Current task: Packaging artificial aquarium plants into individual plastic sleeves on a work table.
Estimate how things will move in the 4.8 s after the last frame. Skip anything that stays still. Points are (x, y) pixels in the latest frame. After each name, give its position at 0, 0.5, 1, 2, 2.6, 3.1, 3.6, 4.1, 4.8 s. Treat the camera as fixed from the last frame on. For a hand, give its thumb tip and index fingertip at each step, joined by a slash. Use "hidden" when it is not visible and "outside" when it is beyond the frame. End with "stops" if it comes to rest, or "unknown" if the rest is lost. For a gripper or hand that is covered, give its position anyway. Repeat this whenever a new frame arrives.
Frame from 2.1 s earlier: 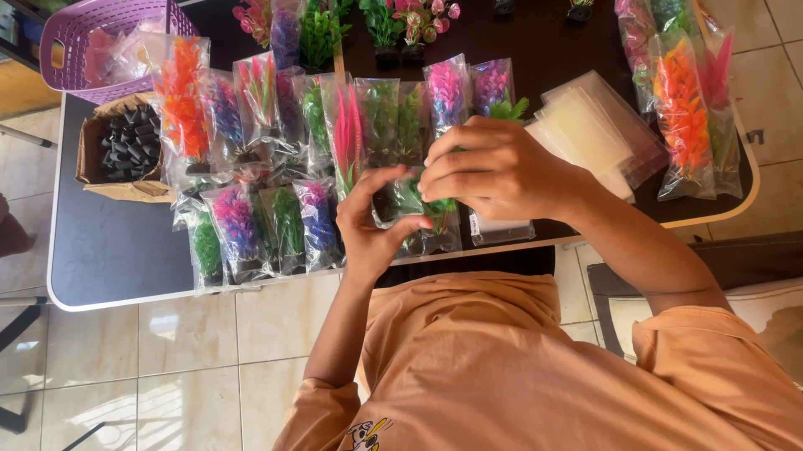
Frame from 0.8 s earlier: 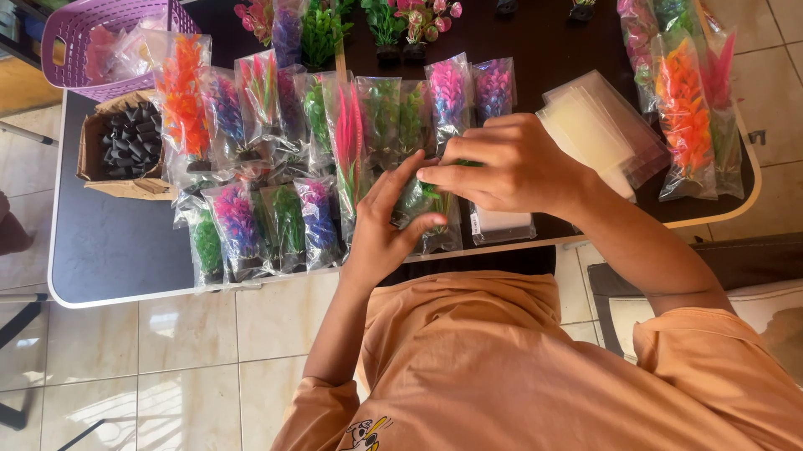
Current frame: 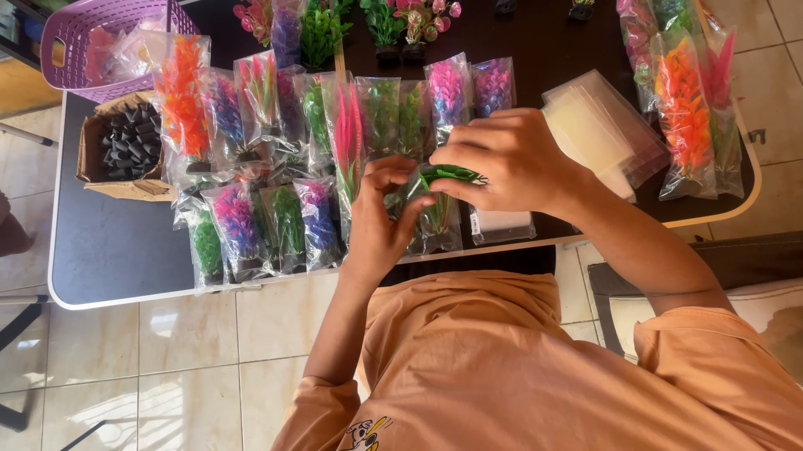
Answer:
green leafy artificial plant: (449, 177) (444, 185) (445, 188) (441, 174) (447, 183) (439, 176) (446, 183) (436, 192) (439, 194)
left hand: (430, 197)/(408, 176) (423, 189)/(411, 169) (428, 192)/(416, 161) (412, 201)/(416, 151) (431, 193)/(421, 178) (423, 192)/(422, 185) (437, 205)/(421, 155) (434, 217)/(426, 174) (418, 223)/(420, 170)
right hand: (430, 186)/(430, 164) (438, 193)/(418, 167) (438, 198)/(417, 180) (440, 190)/(424, 180) (435, 189)/(430, 176) (435, 192)/(427, 192) (430, 189)/(431, 177) (429, 198)/(427, 190) (446, 197)/(438, 195)

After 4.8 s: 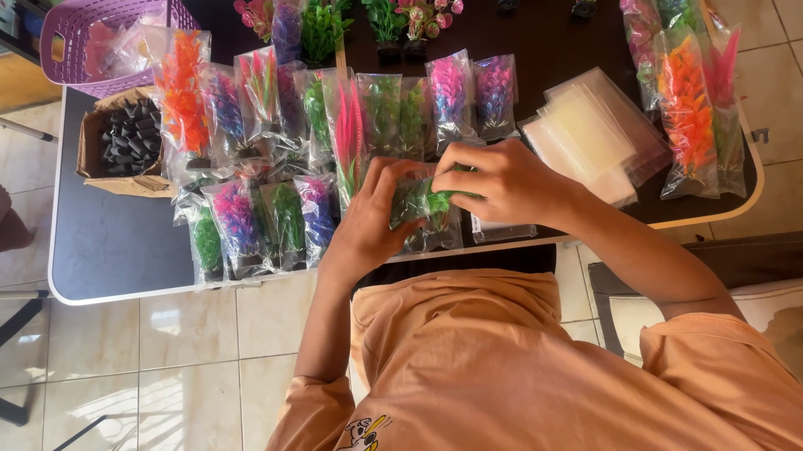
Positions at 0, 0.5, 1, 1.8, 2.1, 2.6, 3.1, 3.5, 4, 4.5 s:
green leafy artificial plant: (439, 193) (443, 182) (433, 187) (433, 197) (433, 193) (432, 188) (433, 193) (427, 192) (430, 194) (419, 199)
clear plastic sleeve: (401, 204) (350, 219) (351, 222) (364, 219) (371, 216) (376, 215) (386, 209) (389, 209) (396, 206) (402, 208)
left hand: (418, 222)/(421, 169) (389, 201)/(420, 173) (415, 210)/(424, 181) (432, 215)/(426, 181) (431, 214)/(421, 167) (424, 199)/(414, 171) (430, 201)/(417, 171) (428, 205)/(415, 171) (434, 212)/(414, 165) (440, 215)/(425, 178)
right hand: (446, 195)/(438, 193) (431, 191)/(426, 168) (431, 193)/(432, 191) (426, 210)/(428, 203) (435, 201)/(427, 193) (437, 179)/(432, 181) (426, 194)/(420, 186) (436, 192)/(429, 192) (430, 199)/(422, 195) (432, 194)/(428, 205)

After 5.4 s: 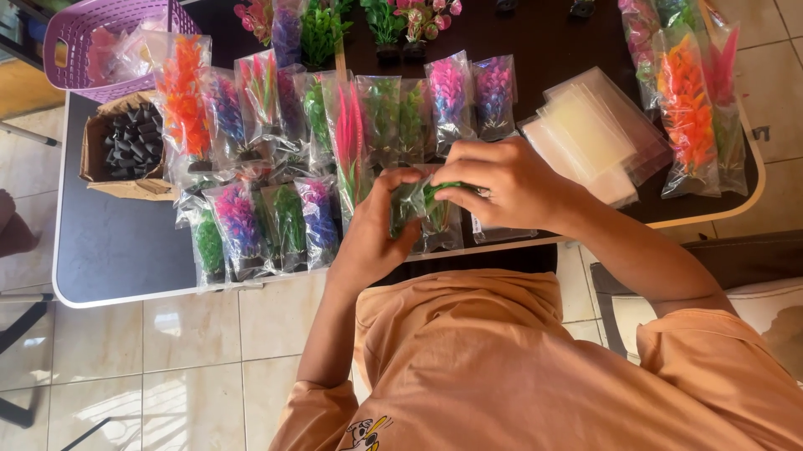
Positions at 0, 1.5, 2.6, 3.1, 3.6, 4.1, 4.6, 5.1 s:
green leafy artificial plant: (424, 198) (432, 203) (429, 206) (436, 206) (440, 217) (448, 211) (444, 205) (451, 213)
clear plastic sleeve: (406, 210) (421, 227) (427, 225) (431, 228) (455, 229) (471, 222) (463, 208) (459, 217)
left hand: (417, 219)/(416, 179) (443, 218)/(417, 170) (415, 215)/(434, 210) (415, 204)/(421, 206) (407, 217)/(400, 222) (414, 215)/(402, 208) (409, 223)/(397, 219) (414, 226)/(410, 219)
right hand: (438, 192)/(433, 190) (434, 201)/(425, 192) (443, 190)/(433, 193) (443, 229)/(432, 123) (454, 236)/(434, 208) (484, 228)/(449, 197) (483, 224)/(452, 176) (482, 236)/(466, 204)

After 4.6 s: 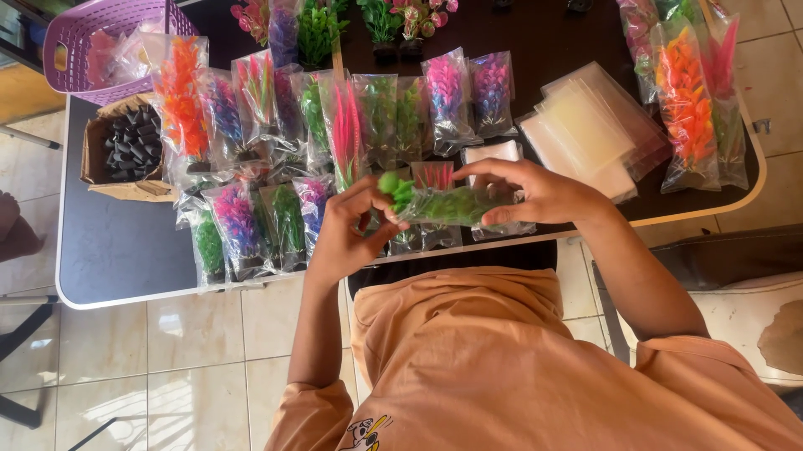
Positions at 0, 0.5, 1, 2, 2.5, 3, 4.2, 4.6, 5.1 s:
green leafy artificial plant: (443, 204) (450, 212) (461, 226) (452, 211) (452, 207) (454, 193) (443, 196) (441, 196) (448, 188)
clear plastic sleeve: (462, 207) (458, 216) (479, 232) (469, 214) (461, 208) (454, 193) (440, 196) (436, 195) (442, 187)
left hand: (408, 223)/(396, 219) (413, 225)/(409, 219) (404, 218)/(415, 219) (417, 226)/(415, 225) (403, 217)/(414, 221) (397, 211)/(399, 213) (398, 213)/(396, 209) (384, 217)/(374, 189) (391, 185)/(392, 186)
right hand: (482, 223)/(451, 175) (482, 235)/(465, 203) (496, 282)/(448, 215) (481, 244)/(457, 194) (476, 249)/(465, 202) (469, 207)/(481, 176) (477, 201)/(478, 173) (477, 203)/(476, 176) (457, 208)/(464, 171)

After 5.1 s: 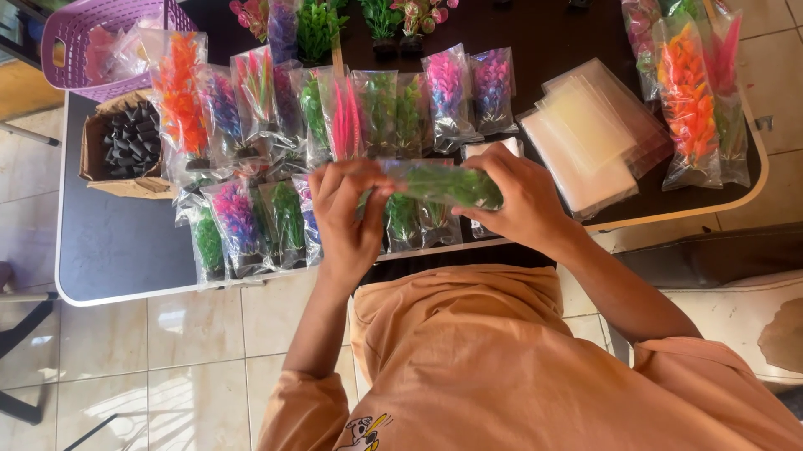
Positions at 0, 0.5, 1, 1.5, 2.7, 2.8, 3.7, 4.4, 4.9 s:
green leafy artificial plant: (448, 185) (436, 183) (415, 180) (414, 202) (440, 188) (443, 182) (305, 133) (308, 123) (311, 140)
clear plastic sleeve: (442, 184) (436, 180) (415, 180) (411, 199) (440, 185) (443, 181) (305, 132) (308, 122) (311, 139)
left hand: (390, 182)/(392, 183) (430, 141)/(432, 139) (377, 115)/(370, 105) (407, 185)/(382, 142) (427, 226)/(398, 170) (442, 243)/(426, 193) (302, 178)/(286, 152) (350, 175)/(317, 134) (363, 187)/(359, 155)
right hand: (457, 206)/(464, 169) (449, 215)/(439, 158) (447, 248)/(433, 214) (425, 269)/(417, 236) (446, 232)/(431, 205) (444, 237)/(429, 214) (430, 262)/(419, 239) (536, 163)/(529, 146) (619, 152)/(609, 137)

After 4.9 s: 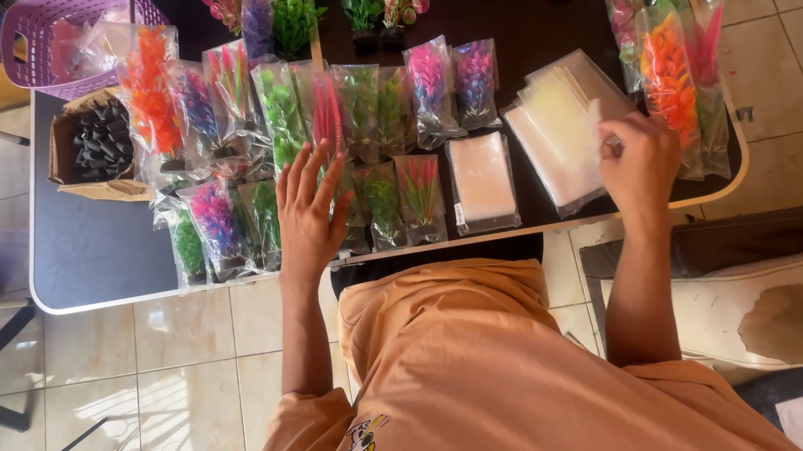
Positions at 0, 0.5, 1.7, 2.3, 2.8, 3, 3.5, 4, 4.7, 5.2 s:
clear plastic sleeve: (590, 132) (642, 118) (447, 230) (418, 220) (417, 205) (407, 205) (368, 267) (311, 248) (302, 242) (308, 233)
dark green artificial plant with black base: (363, 18) (363, 18) (363, 18) (363, 18) (363, 18) (363, 18) (363, 18) (363, 18) outside outside
left hand: (348, 187)/(342, 154) (452, 234)/(448, 192) (426, 230)/(426, 223) (365, 229)/(361, 221) (346, 218)/(331, 195) (325, 208)/(310, 198) (372, 293)/(355, 228) (298, 234)/(308, 223) (307, 229)/(316, 230) (326, 225)/(331, 224)
right hand: (606, 146)/(596, 132) (663, 119)/(668, 108) (444, 251)/(457, 231) (486, 204)/(493, 172) (511, 173)/(526, 149) (486, 188)/(492, 173) (375, 294)/(375, 284) (341, 186)/(335, 183) (417, 30)/(397, 27) outside

